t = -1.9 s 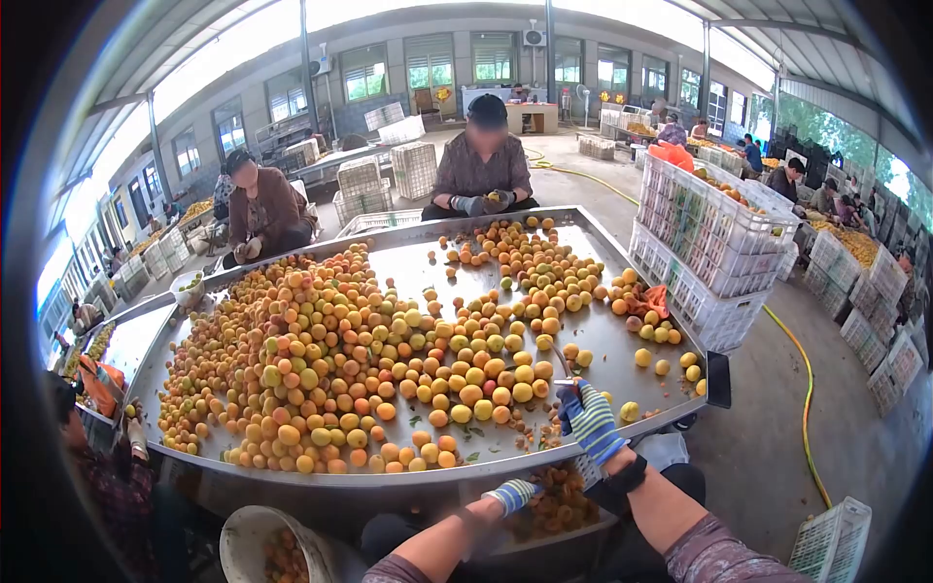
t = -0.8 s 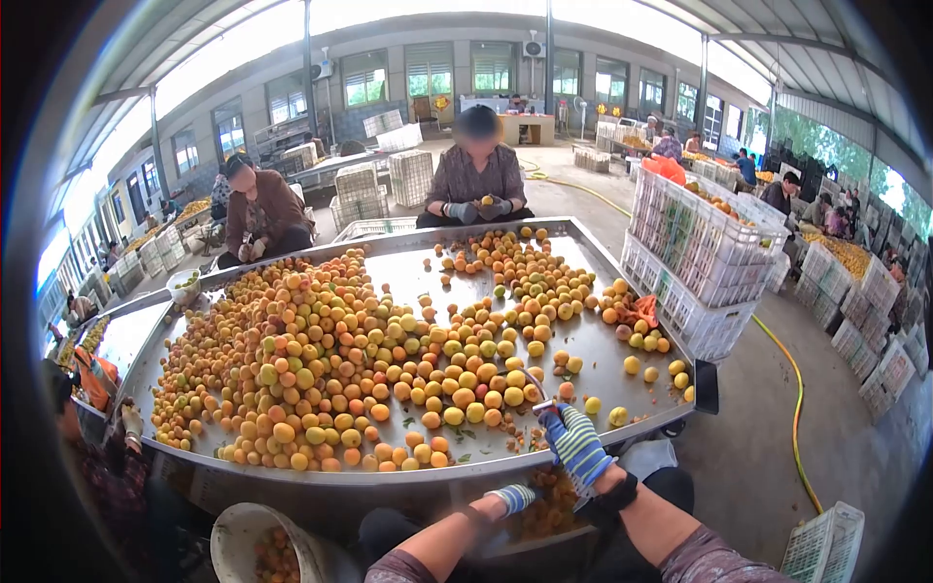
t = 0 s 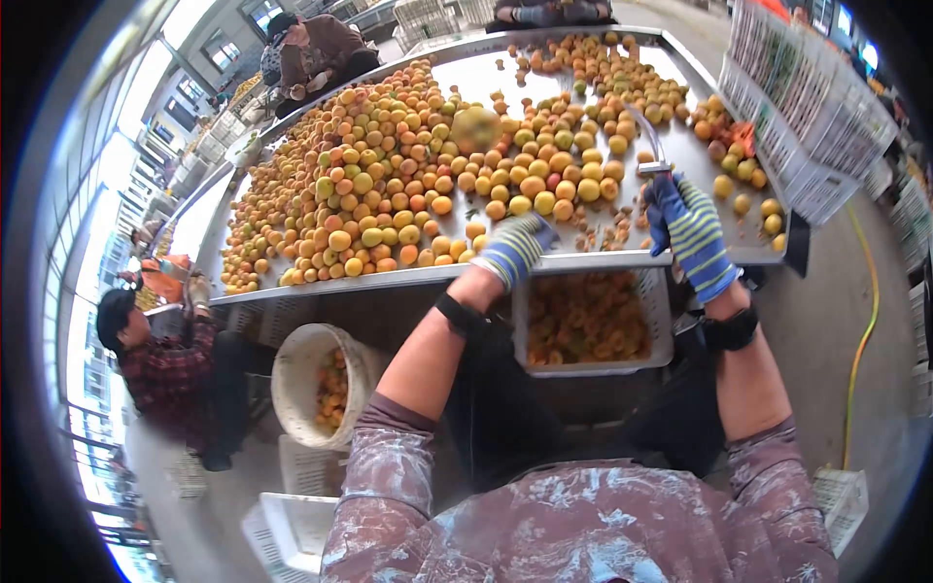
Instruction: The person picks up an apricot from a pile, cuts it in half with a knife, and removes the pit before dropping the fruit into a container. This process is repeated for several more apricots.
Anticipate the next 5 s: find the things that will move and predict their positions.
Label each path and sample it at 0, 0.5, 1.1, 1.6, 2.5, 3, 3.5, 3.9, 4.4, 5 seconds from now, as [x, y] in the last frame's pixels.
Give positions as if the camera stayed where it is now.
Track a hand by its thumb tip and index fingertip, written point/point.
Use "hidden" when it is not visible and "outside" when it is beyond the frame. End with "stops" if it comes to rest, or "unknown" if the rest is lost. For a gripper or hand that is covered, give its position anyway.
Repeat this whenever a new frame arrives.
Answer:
curved knife with red handle: [656, 163] [651, 148] [635, 157] [609, 169] [597, 175] [589, 178] [596, 191] stops
yellow apricot: [544, 203] [599, 178] [596, 175] [593, 178] [579, 185] [562, 173] [580, 185] [588, 168] stops
left hand: [549, 234]/[547, 230] [598, 188]/[595, 167] [581, 167]/[590, 170] [574, 164]/[589, 174] [565, 177]/[575, 182] [537, 160]/[562, 166] [572, 171]/[578, 177] [570, 156]/[592, 162] [561, 158]/[584, 160] [570, 155]/[600, 163]
right hand: [659, 173]/[650, 196] [653, 158]/[651, 166] [638, 167]/[631, 173] [613, 176]/[615, 183] [594, 181]/[590, 199] [589, 188]/[589, 197] [597, 202]/[604, 204] stops

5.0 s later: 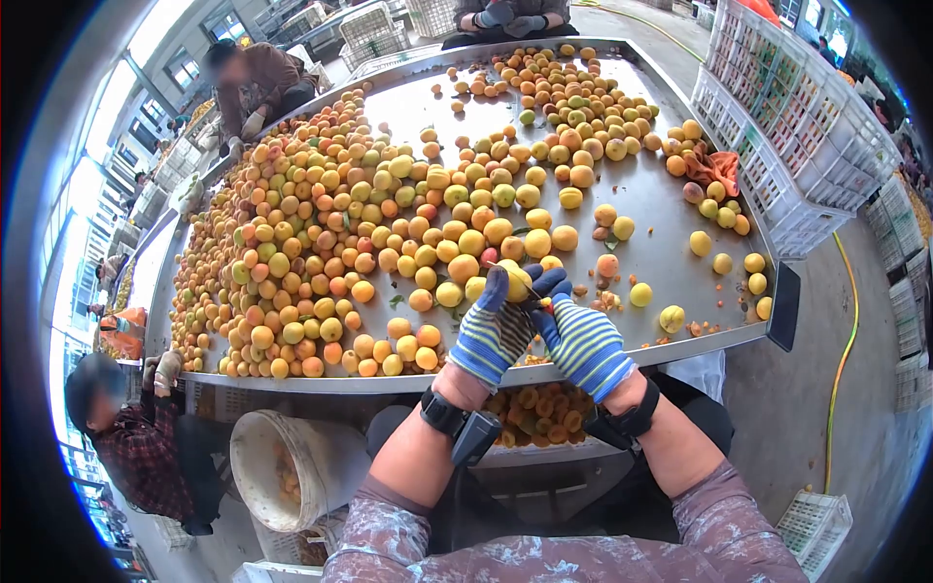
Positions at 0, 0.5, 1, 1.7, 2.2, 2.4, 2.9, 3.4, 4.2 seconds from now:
curved knife with red handle: [538, 297] [537, 297] [533, 303] [548, 300] [540, 302] [573, 275] [552, 283] [557, 267] [620, 242]
yellow apricot: [515, 283] [514, 282] [507, 283] [521, 282] [520, 279] [518, 277] [542, 292] [546, 295] [554, 301]
left hand: [494, 266]/[540, 261] [494, 265]/[525, 254] [524, 282]/[526, 269] [545, 285]/[504, 238] [520, 275]/[526, 255] [506, 266]/[531, 256] [528, 279]/[550, 281] [538, 289]/[543, 297] [545, 288]/[555, 279]
right hand: [538, 315]/[551, 312] [540, 316]/[554, 313] [529, 330]/[527, 316] [544, 320]/[550, 318] [542, 326]/[538, 323] [569, 295]/[576, 282] [537, 306]/[550, 294] [537, 283]/[544, 279] [610, 254]/[592, 279]

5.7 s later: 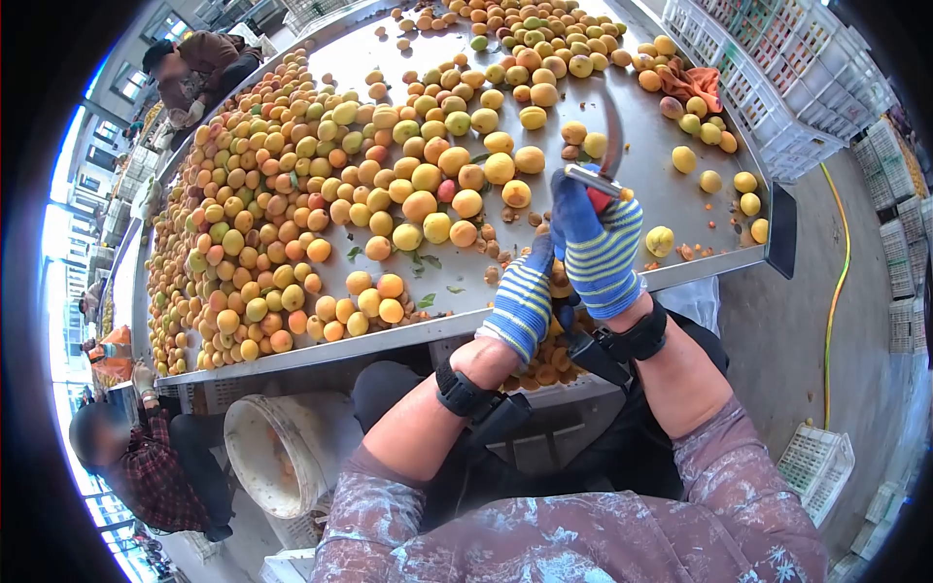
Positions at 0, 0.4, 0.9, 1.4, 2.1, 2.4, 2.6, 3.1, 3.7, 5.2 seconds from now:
curved knife with red handle: [605, 175] [618, 164] [618, 151] [590, 150] [539, 192] [542, 197] [547, 201] [536, 207] [526, 222] [522, 239]
yellow apricot: [558, 271] [559, 273] [557, 275] [525, 239] hidden hidden hidden hidden hidden hidden
orange apricot: [464, 233] [464, 233] [464, 233] [464, 233] [464, 233] [464, 233] [467, 235] [476, 226] [499, 238] [489, 219]
left hand: [569, 264]/[569, 243] [545, 225]/[571, 248] [560, 259]/[548, 232] [494, 199]/[536, 220] [561, 365]/[571, 347] [516, 296]/[528, 276] [452, 245]/[471, 218] [458, 219]/[478, 206] [474, 218]/[502, 223] [457, 202]/[493, 207]
right hand: [552, 182]/[545, 186] [568, 165]/[557, 176] [588, 147]/[594, 189] [560, 166]/[564, 188] [532, 213]/[548, 202] [540, 218]/[553, 207] [545, 219]/[558, 209] [540, 217]/[528, 227] [530, 238]/[534, 235] [520, 258]/[531, 259]

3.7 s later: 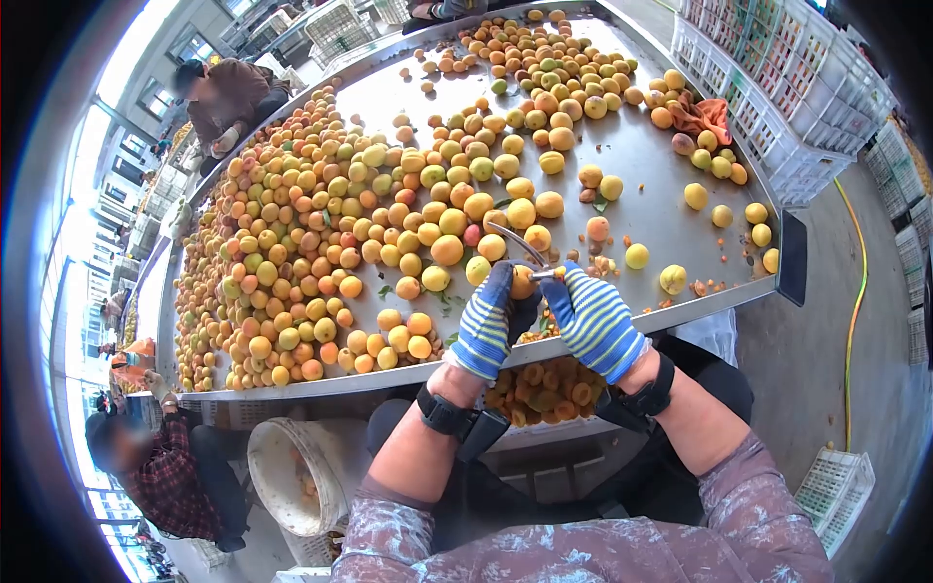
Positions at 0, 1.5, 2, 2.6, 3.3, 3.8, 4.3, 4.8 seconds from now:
curved knife with red handle: [544, 268] [541, 283] [544, 282] [540, 285] [543, 286] [535, 286] stops
orange apricot: [520, 281] [510, 264] [510, 262] [510, 272] [517, 273] [505, 273] [496, 264] [499, 261]
left hand: [497, 264]/[523, 268] [481, 250]/[515, 253] [483, 256]/[522, 247] [483, 258]/[524, 246] [505, 267]/[528, 258] [514, 265]/[516, 250] [503, 257]/[511, 255] [503, 262]/[505, 232]
right hand: [547, 284]/[551, 280] [538, 302]/[549, 301] [543, 300]/[554, 300] [538, 301]/[549, 300] [543, 305]/[550, 304] [534, 303]/[546, 303] [523, 303]/[529, 305] [529, 307]/[538, 303]

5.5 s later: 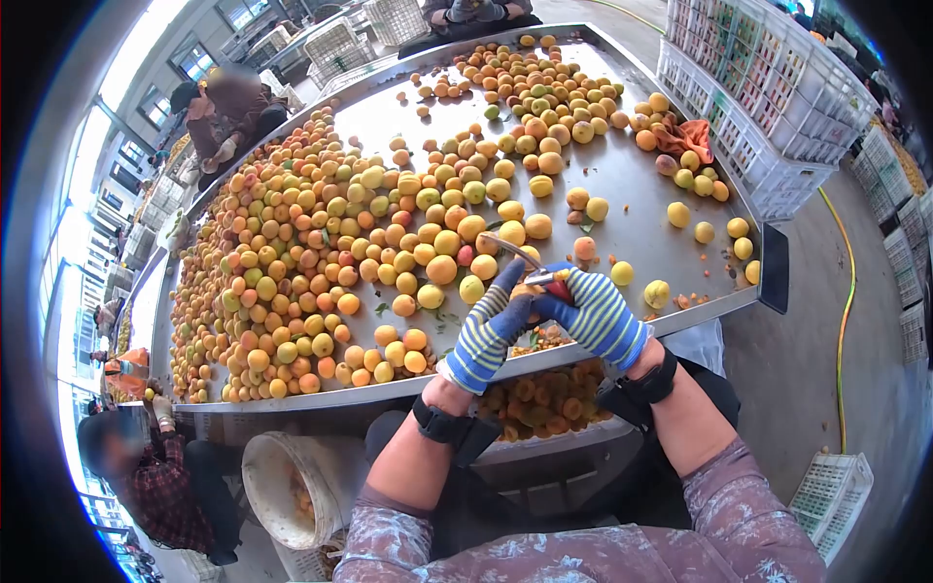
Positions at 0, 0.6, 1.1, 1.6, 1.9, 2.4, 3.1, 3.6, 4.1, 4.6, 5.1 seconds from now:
curved knife with red handle: [545, 274] [527, 281] [596, 226] [609, 223] [601, 215] [605, 224] [606, 222] [600, 215] [604, 233] [597, 224] [562, 253]
orange apricot: [526, 296] [501, 298] [514, 319] [556, 327] [555, 319] [553, 316] [540, 302] [548, 311] [550, 312] [535, 304] [528, 353]
left hand: [524, 298]/[527, 265] [492, 290]/[507, 258] [486, 282]/[529, 296] [534, 287]/[562, 300] [542, 287]/[553, 294] [529, 275]/[552, 293] [514, 272]/[541, 288] [527, 277]/[546, 299] [523, 282]/[546, 295] [500, 270]/[533, 288] [533, 322]/[542, 327]
right hand: [534, 302]/[539, 277] [517, 305]/[527, 293] [564, 232]/[559, 250] [581, 219]/[572, 236] [571, 213]/[562, 237] [589, 216]/[589, 254] [590, 213]/[587, 250] [574, 211]/[566, 238] [589, 224]/[588, 257] [578, 218]/[580, 254] [546, 279]/[561, 263]

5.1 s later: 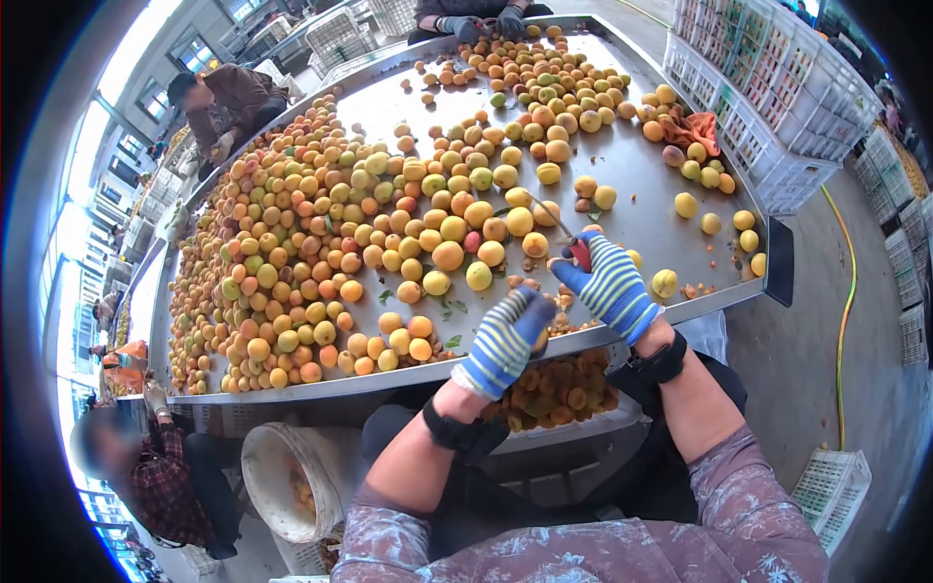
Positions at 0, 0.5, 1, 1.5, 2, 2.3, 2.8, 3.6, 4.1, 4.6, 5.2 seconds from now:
curved knife with red handle: [573, 239] [573, 235] [559, 251] [541, 262] [546, 261] [550, 271] [552, 264] [540, 280] [540, 290] [539, 283] [539, 282]
yellow-green apricot: [478, 275] [478, 275] [481, 280] [519, 286] [525, 281] [529, 288] [522, 271] [506, 269] [518, 284] [506, 268] [508, 268]
left hand: [545, 308]/[553, 313] [544, 353]/[547, 331] [489, 294]/[476, 265] [500, 272]/[527, 271] [502, 264]/[530, 269] [511, 266]/[534, 276] [533, 268]/[527, 261] [478, 251]/[499, 246] [511, 261]/[528, 272] [506, 266]/[509, 240] [517, 269]/[518, 254]
right hand: [557, 265]/[571, 249] [565, 257]/[579, 242] [554, 269]/[568, 262] [545, 270]/[538, 284] [548, 275]/[550, 277] [545, 283]/[556, 288] [544, 276]/[537, 289] [541, 299]/[543, 301] [542, 306]/[553, 305] [537, 298]/[550, 293] [540, 295]/[554, 291]

